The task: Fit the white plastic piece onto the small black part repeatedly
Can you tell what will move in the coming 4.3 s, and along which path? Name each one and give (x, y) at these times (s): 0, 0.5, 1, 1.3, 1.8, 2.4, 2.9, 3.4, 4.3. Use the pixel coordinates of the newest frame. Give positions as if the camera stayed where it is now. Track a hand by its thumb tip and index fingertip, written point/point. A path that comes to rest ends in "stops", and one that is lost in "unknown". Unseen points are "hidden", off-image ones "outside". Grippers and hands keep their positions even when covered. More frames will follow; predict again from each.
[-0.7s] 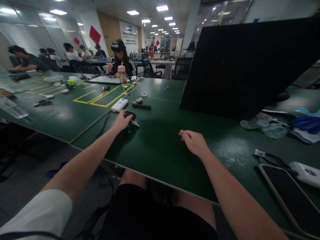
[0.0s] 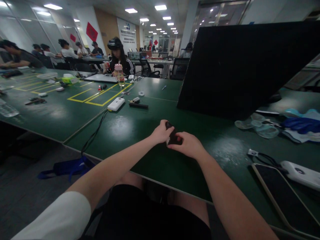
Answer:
small black plastic casing: (170, 131) (173, 130) (158, 124) (160, 127) (162, 129) (164, 132) (165, 133) (163, 126) (165, 132)
white pointed plastic piece: (168, 141) (168, 142) (169, 143) (169, 144) (169, 144) (169, 144) (169, 144) (169, 144) (174, 128)
small white round gear: hidden hidden hidden hidden hidden (172, 134) (169, 134) (162, 127) (165, 133)
left hand: (173, 127)/(169, 122) (173, 123)/(171, 122) (163, 129)/(161, 119) (166, 134)/(164, 124) (165, 134)/(164, 124) (166, 137)/(168, 128) (168, 138)/(169, 128) (162, 130)/(161, 122) (165, 136)/(165, 128)
right hand: (169, 146)/(174, 139) (171, 143)/(173, 141) (171, 139)/(174, 138) (170, 142)/(171, 135) (173, 142)/(176, 142) (174, 133)/(173, 133) (176, 133)/(178, 128) (172, 144)/(176, 145) (182, 132)/(183, 131)

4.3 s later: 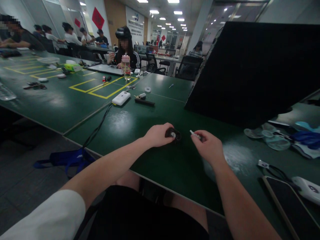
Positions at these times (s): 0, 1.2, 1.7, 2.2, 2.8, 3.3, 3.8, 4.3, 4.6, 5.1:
small black plastic casing: (173, 134) (175, 133) (176, 131) (175, 132) (173, 134) (173, 132) (174, 132) (139, 122) (116, 117) (107, 111)
white pointed plastic piece: (195, 135) (191, 133) (190, 133) (185, 135) (185, 137) (186, 136) (185, 136) (148, 123) (124, 126) (121, 121)
small white round gear: (173, 135) (175, 135) (177, 133) (177, 134) (176, 135) (175, 134) (177, 134) (141, 123) (130, 124) (112, 125)
left hand: (173, 138)/(173, 129) (176, 138)/(175, 129) (178, 136)/(176, 127) (179, 139)/(178, 130) (178, 140)/(178, 130) (177, 138)/(176, 128) (178, 138)/(178, 129) (143, 126)/(142, 117) (119, 123)/(120, 114) (110, 118)/(110, 109)
right hand: (192, 136)/(192, 134) (188, 134)/(188, 131) (187, 134)/(187, 131) (184, 136)/(183, 132) (183, 137)/(182, 134) (185, 137)/(184, 134) (182, 138)/(183, 135) (189, 134)/(187, 130) (187, 136)/(184, 132) (185, 137)/(183, 136)

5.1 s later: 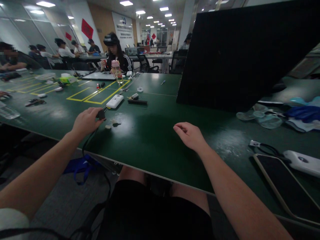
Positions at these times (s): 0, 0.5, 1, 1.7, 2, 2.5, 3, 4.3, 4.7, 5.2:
small black plastic casing: (101, 115) (124, 113) (168, 124) (153, 110) (154, 114) (159, 118) (160, 123) (162, 129) (162, 128) (161, 125)
white pointed plastic piece: (116, 122) hidden hidden hidden (164, 132) (164, 138) stops
small white round gear: (108, 127) (127, 121) (140, 127) (165, 137) (165, 137) (176, 135) (179, 134) hidden (163, 128) (160, 125)
left hand: (105, 120)/(104, 112) (126, 112)/(121, 108) (169, 121)/(165, 116) (152, 107)/(156, 105) (156, 115)/(156, 109) (159, 120)/(158, 112) (160, 127)/(160, 117) (165, 135)/(166, 126) (164, 132)/(163, 123) (161, 128)/(160, 120)
right hand: (174, 128)/(173, 128) (173, 130)/(173, 131) (172, 134)/(173, 133) (164, 141)/(165, 133) (165, 138)/(165, 133) (169, 136)/(172, 136) (171, 134)/(173, 136) (167, 130)/(168, 130) (171, 127)/(175, 127) (169, 136)/(175, 141)

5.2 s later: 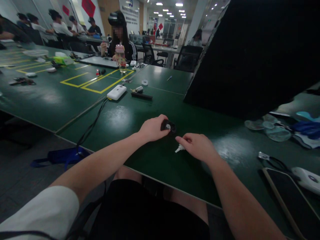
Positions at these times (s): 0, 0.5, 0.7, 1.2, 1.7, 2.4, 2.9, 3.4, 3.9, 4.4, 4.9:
white pointed plastic piece: (180, 148) (182, 138) (182, 134) (181, 133) (178, 134) (181, 133) stops
small white round gear: (168, 126) (168, 126) (170, 129) stops
left hand: (168, 130)/(167, 120) (169, 130)/(167, 120) (170, 133)/(169, 123) (172, 136)/(171, 126) (174, 137)/(173, 127) (173, 137)/(172, 126) stops
right hand: (176, 139)/(182, 145) (178, 143)/(178, 134) (180, 138)/(180, 131) (181, 136)/(177, 129) (177, 136)/(174, 131) (180, 133)/(177, 131) (179, 134)/(176, 132) (180, 133)/(177, 130) stops

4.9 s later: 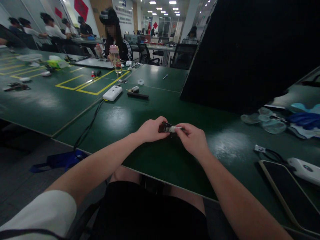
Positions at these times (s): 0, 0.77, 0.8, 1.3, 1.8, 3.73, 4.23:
small black plastic casing: (165, 127) (166, 127) (166, 126) (165, 128) (165, 127) (125, 107) (179, 128)
white pointed plastic piece: (174, 129) (175, 130) (175, 130) (175, 131) (175, 131) (129, 115) hidden
small white round gear: (167, 129) (168, 129) (168, 128) (167, 129) (168, 129) (126, 123) hidden
left hand: (168, 134)/(167, 124) (169, 134)/(168, 124) (169, 134)/(168, 124) (168, 134)/(168, 124) (169, 134)/(167, 123) (128, 105)/(124, 102) (182, 118)/(174, 114)
right hand: (177, 129)/(175, 127) (175, 130)/(176, 132) (175, 130)/(176, 132) (174, 133)/(172, 130) (180, 132)/(178, 127) (179, 132)/(182, 137) (172, 141)/(179, 131)

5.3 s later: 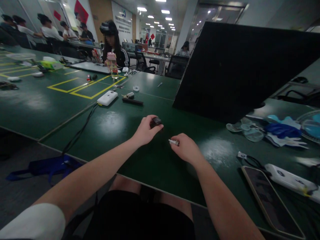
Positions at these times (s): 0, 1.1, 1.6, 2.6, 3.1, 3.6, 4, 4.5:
small black plastic casing: (156, 122) (162, 136) stops
white pointed plastic piece: (174, 142) (171, 139) (175, 137) (174, 135) (173, 136) (171, 137) stops
left hand: (160, 125)/(157, 118) (165, 143)/(167, 133) (166, 144)/(166, 134) (164, 142)/(163, 133) stops
right hand: (172, 143)/(171, 141) (169, 138)/(165, 137) (170, 135)/(169, 134) (169, 135)/(167, 135) (169, 136)/(167, 136) (168, 137)/(166, 136) stops

